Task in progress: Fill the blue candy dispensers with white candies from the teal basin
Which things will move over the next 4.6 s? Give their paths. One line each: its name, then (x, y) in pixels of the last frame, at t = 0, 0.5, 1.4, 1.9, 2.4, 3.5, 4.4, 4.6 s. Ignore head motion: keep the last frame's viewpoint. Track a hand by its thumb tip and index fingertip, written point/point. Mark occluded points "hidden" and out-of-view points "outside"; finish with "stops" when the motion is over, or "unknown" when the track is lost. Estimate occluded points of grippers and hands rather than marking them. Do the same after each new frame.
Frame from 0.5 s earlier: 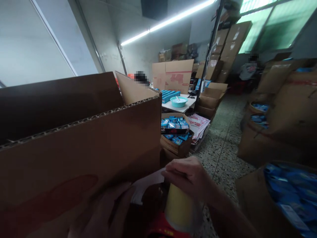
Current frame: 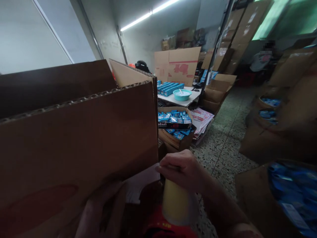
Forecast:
white printed sticker label: (141, 182) (137, 181) (136, 186) (136, 187) (133, 188) (138, 171) (143, 172) (143, 172)
yellow sticker backing strip: (179, 204) (171, 199) (172, 205) (177, 202) (179, 200) (178, 190) (198, 195) (198, 213)
right hand: (158, 169)/(163, 174) (155, 167)/(162, 172) (156, 166)/(164, 173) (156, 165)/(161, 161) (157, 163)/(156, 154) (157, 160)/(155, 152) (188, 161)/(186, 166) (191, 176)/(187, 179)

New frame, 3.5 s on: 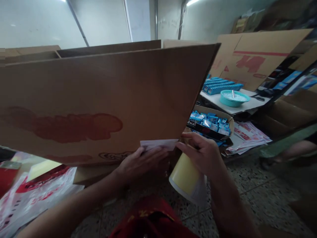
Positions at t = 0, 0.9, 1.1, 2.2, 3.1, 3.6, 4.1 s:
yellow sticker backing strip: (189, 178) (205, 198) (196, 210) (148, 235) outside outside outside
white printed sticker label: hidden hidden (200, 227) outside outside (139, 237) (150, 221)
left hand: (155, 168)/(165, 158) (151, 168)/(159, 156) (149, 203)/(149, 189) (145, 222)/(148, 224) outside (137, 233)/(147, 209) (142, 217)/(142, 209)
right hand: (179, 144)/(178, 137) (208, 164)/(204, 168) (205, 178)/(199, 179) (150, 228)/(151, 224) (161, 217)/(168, 222) outside/(156, 225) (161, 225)/(162, 226)

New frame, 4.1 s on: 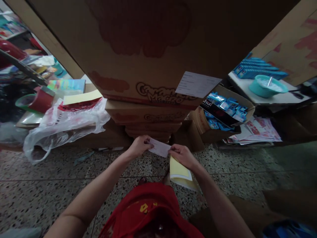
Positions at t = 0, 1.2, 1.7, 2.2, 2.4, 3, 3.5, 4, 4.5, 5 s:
yellow sticker backing strip: (181, 173) (199, 129) (201, 134) (205, 152) (202, 153) (203, 157) (190, 147) (175, 162) (106, 167) outside
white printed sticker label: (159, 148) (181, 111) (178, 112) stops
left hand: (153, 145)/(154, 142) (177, 108)/(172, 113) (168, 112)/(164, 113) unknown
right hand: (168, 151)/(168, 154) (194, 110)/(191, 111) (196, 114)/(196, 117) (199, 130)/(197, 134) (199, 133)/(197, 137) (203, 135)/(198, 138) (200, 134)/(196, 135) (191, 150)/(178, 147) (112, 160)/(110, 158) outside/(8, 78)

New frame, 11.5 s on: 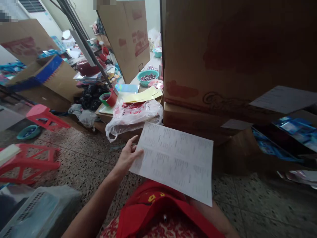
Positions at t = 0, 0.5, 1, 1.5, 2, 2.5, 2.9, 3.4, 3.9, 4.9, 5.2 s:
yellow-backed sheet of white labels: (174, 161) (185, 167) (196, 184) (197, 192) (192, 188) (181, 182) (188, 177) (193, 172) (238, 167) (196, 165) (193, 159)
left hand: (143, 149)/(136, 136) (158, 160)/(153, 153) (165, 174)/(164, 165) (172, 182)/(169, 169) (167, 165)/(164, 163) (192, 170)/(188, 173) (208, 169)/(213, 164) (216, 164)/(219, 161) (237, 153)/(235, 146) (196, 153)/(197, 153) (199, 161)/(201, 162)
right hand: (186, 192)/(191, 179) (214, 173)/(213, 168) (230, 192)/(230, 178) (233, 202)/(232, 190) (230, 202)/(230, 194) (215, 176)/(212, 177) (219, 169)/(213, 170) (224, 163)/(218, 164) (255, 148)/(249, 151) (197, 151)/(199, 154) (198, 152)/(200, 154)

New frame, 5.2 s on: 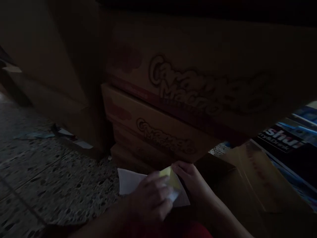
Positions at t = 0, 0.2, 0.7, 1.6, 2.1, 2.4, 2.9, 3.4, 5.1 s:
yellow-backed sheet of white labels: (151, 185) (160, 194) (175, 205) outside (195, 217) (198, 203) (194, 235) (176, 227) (138, 229)
white printed sticker label: (173, 191) (187, 211) (148, 173) (180, 169) (194, 145) (195, 143) stops
left hand: (165, 201)/(172, 204) (177, 231)/(187, 234) (144, 171)/(141, 157) (173, 160)/(168, 152) (186, 131)/(187, 132) (175, 127)/(168, 124) (167, 164)/(165, 146) (175, 169)/(163, 147) (161, 231)/(169, 235)
right hand: (171, 164)/(174, 174) (185, 170)/(184, 178) (200, 193)/(198, 193) (196, 172)/(195, 179) (217, 147)/(215, 154) (216, 146)/(222, 162) (194, 165)/(203, 174) (208, 169)/(212, 185) (158, 187)/(158, 197)

